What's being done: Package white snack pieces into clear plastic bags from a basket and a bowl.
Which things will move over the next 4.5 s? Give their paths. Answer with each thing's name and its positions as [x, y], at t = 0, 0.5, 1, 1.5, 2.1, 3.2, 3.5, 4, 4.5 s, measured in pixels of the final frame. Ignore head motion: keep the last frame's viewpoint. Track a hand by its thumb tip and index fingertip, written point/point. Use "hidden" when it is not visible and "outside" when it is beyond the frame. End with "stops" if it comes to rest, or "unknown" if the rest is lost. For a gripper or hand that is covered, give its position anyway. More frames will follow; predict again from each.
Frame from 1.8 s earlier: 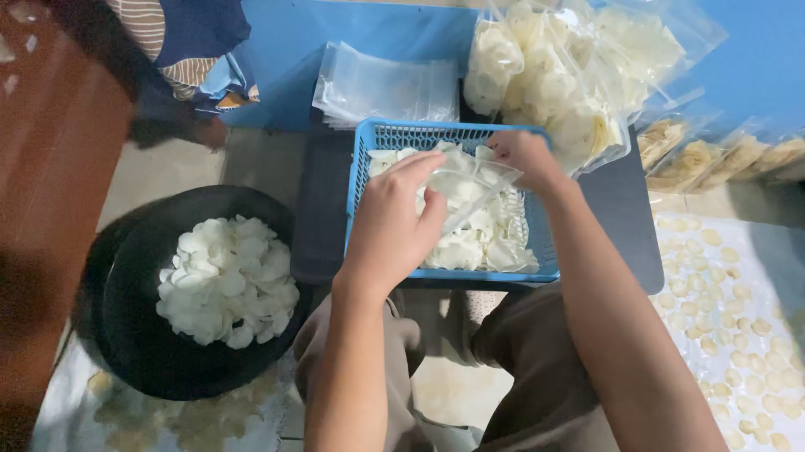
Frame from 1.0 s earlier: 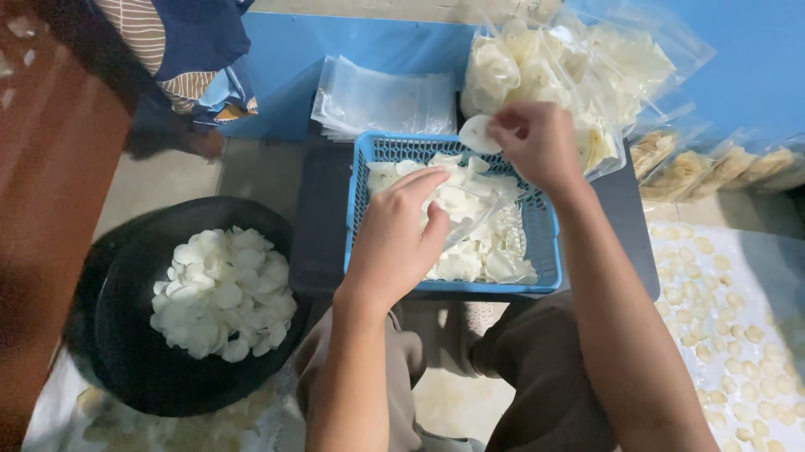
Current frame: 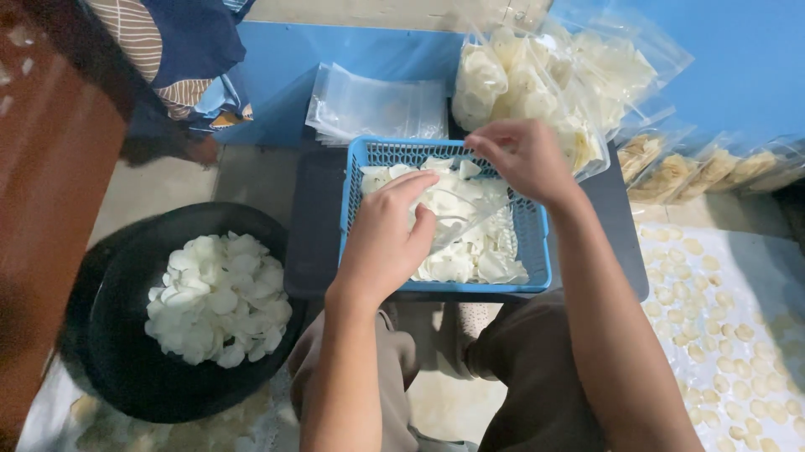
clear zip bag of white chips: [458, 211] [452, 212] [447, 212] [446, 213] [451, 210] [444, 212] [443, 213] [441, 208] [433, 186]
left hand: [420, 206]/[441, 176] [418, 207]/[440, 177] [418, 208]/[442, 179] [419, 209]/[442, 179] [420, 207]/[442, 178] [433, 206]/[449, 175] [433, 208]/[447, 178] [431, 201]/[442, 168] [342, 164]/[312, 91]
right hand: [472, 144]/[466, 143] [473, 209]/[472, 198] [473, 205]/[475, 205] [458, 188]/[463, 186] [467, 182]/[466, 183] [453, 222]/[456, 212] [454, 224]/[451, 214] [443, 206]/[439, 197] [454, 215]/[432, 167]

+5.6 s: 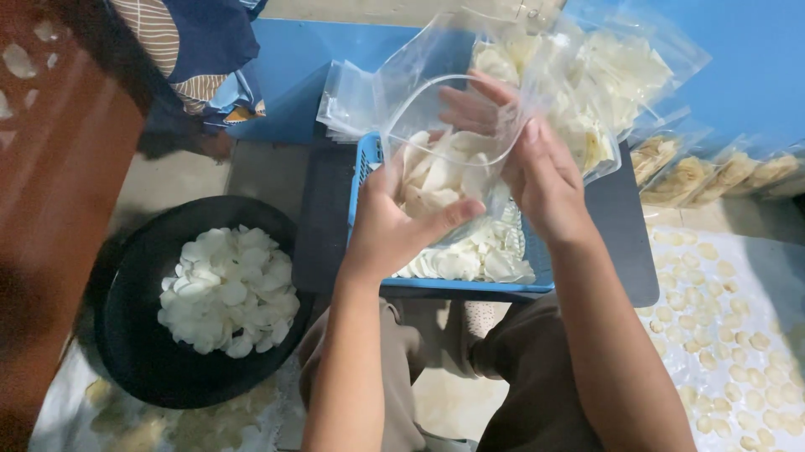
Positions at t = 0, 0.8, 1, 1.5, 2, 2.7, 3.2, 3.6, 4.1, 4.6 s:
clear zip bag of white chips: [450, 148] [445, 205] [444, 208] [445, 212] [409, 146] [439, 176] [452, 192] [461, 197] stops
small bunch of white chips: hidden hidden hidden hidden hidden hidden [499, 132] [489, 160] hidden hidden
left hand: [479, 212]/[445, 143] [439, 254]/[439, 197] [432, 260]/[431, 196] [428, 252]/[436, 196] [427, 211]/[392, 144] [435, 223]/[412, 160] [451, 202]/[451, 131] [443, 183]/[452, 163] [455, 198]/[482, 187] [441, 193]/[463, 175]
right hand: [523, 124]/[474, 77] [472, 253]/[480, 189] [477, 267]/[480, 215] [458, 274]/[460, 228] [458, 209]/[457, 190] [491, 171]/[490, 157] [513, 129]/[519, 117] [520, 163]/[517, 149] [502, 175]/[510, 189] [496, 185]/[494, 184]

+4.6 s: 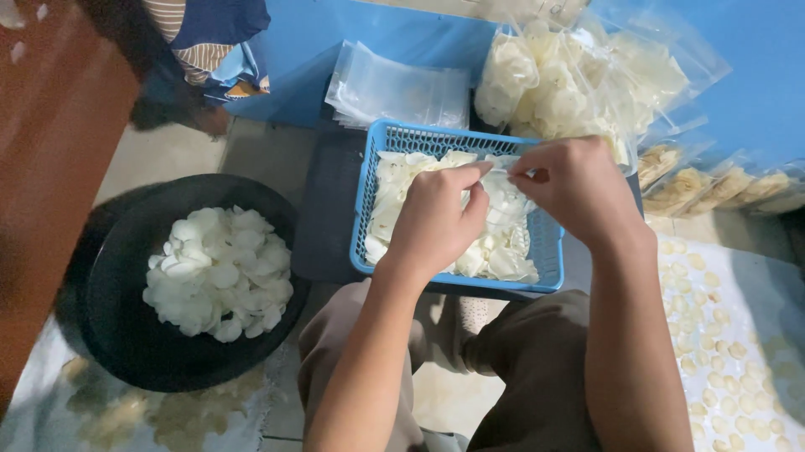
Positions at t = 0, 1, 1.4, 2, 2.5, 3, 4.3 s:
clear zip bag of white chips: [493, 198] [501, 213] [498, 188] [444, 168] [427, 162] [451, 185] [464, 201]
left hand: [472, 187]/[494, 170] [485, 189]/[507, 175] [459, 186]/[476, 160] [404, 171]/[407, 132] [387, 168]/[391, 133] [415, 186]/[430, 154] [448, 195]/[466, 166]
right hand: [522, 183]/[520, 181] [498, 198]/[508, 206] [561, 126]/[541, 124] [454, 213]/[483, 198] [425, 241]/[428, 218] [530, 140]/[533, 132] [477, 186]/[476, 195]

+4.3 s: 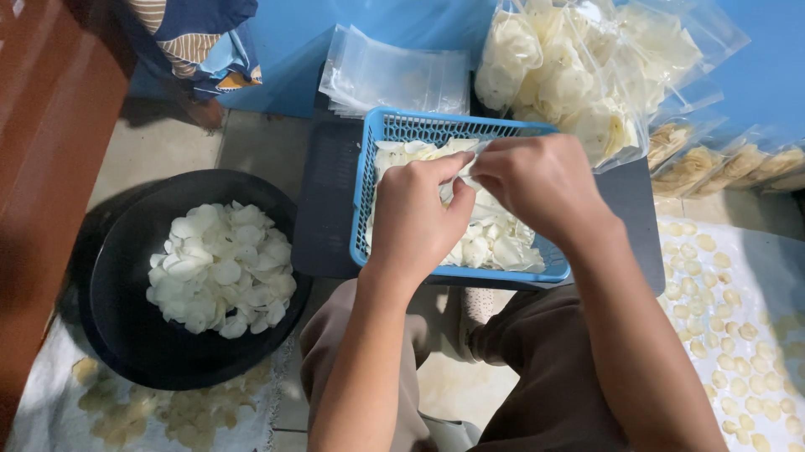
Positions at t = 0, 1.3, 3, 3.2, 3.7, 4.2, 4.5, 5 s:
clear zip bag of white chips: [472, 191] [442, 177] [449, 173] [455, 185] [482, 180] [474, 170] [471, 172] [473, 190]
right hand: [484, 174]/[483, 183] [481, 190]/[475, 160] [464, 198]/[456, 161] [468, 201]/[460, 186] [575, 120]/[541, 107] [451, 236]/[486, 234] [478, 224]/[485, 216] [527, 179]/[530, 168]

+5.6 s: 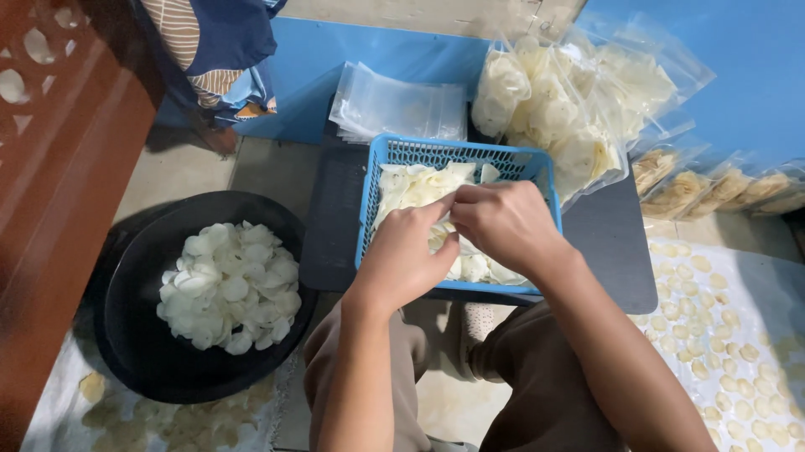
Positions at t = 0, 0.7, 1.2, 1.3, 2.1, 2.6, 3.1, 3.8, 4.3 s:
clear zip bag of white chips: [443, 213] [462, 215] [473, 211] [473, 208] [439, 198] [439, 199] [458, 209] [466, 218] [465, 225]
left hand: [454, 237]/[458, 200] [447, 229]/[463, 201] [449, 226]/[464, 203] [450, 226]/[465, 203] [413, 205]/[420, 174] [413, 207]/[423, 186] [436, 212]/[440, 187] [456, 223]/[457, 194] [456, 232]/[460, 199]
right hand: [456, 210]/[471, 224] [467, 226]/[462, 222] [450, 243]/[461, 243] [456, 244]/[465, 248] [495, 212]/[500, 207] [474, 201]/[474, 193] [500, 147]/[513, 112] [468, 223]/[470, 222] [469, 233]/[471, 244]

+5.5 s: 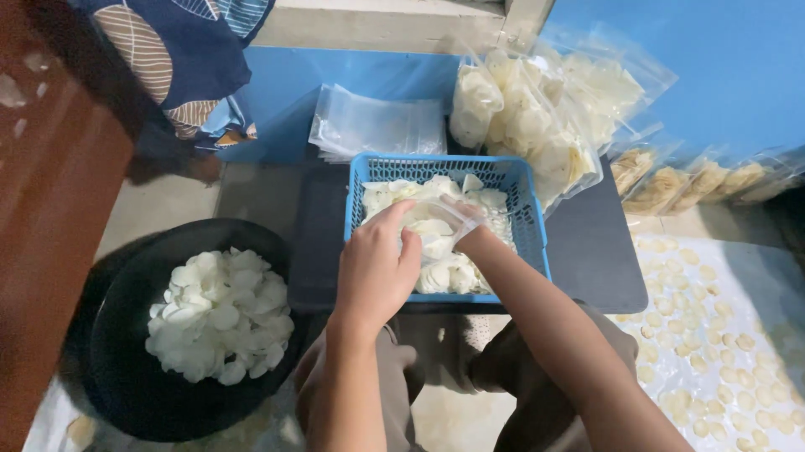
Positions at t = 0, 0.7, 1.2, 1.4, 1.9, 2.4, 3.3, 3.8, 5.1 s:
clear zip bag of white chips: [435, 229] [424, 217] [434, 223] [434, 229] [432, 222] [474, 165] [440, 172] [445, 151] [398, 163]
white chips: hidden hidden [467, 197] [447, 201] hidden hidden hidden hidden hidden
left hand: [405, 231]/[417, 203] [393, 221]/[404, 192] [408, 225]/[419, 197] [409, 219]/[420, 194] [404, 215]/[420, 190] [438, 229]/[365, 106] [449, 189]/[429, 162] [449, 189]/[410, 128] [351, 187]/[377, 155]
right hand: [466, 199]/[452, 192] [456, 227]/[464, 214] [472, 198]/[469, 180] [434, 210]/[438, 200] [441, 195]/[420, 185] [461, 246]/[466, 174] [445, 270]/[445, 193] [524, 156]/[474, 123] [415, 281]/[435, 121]

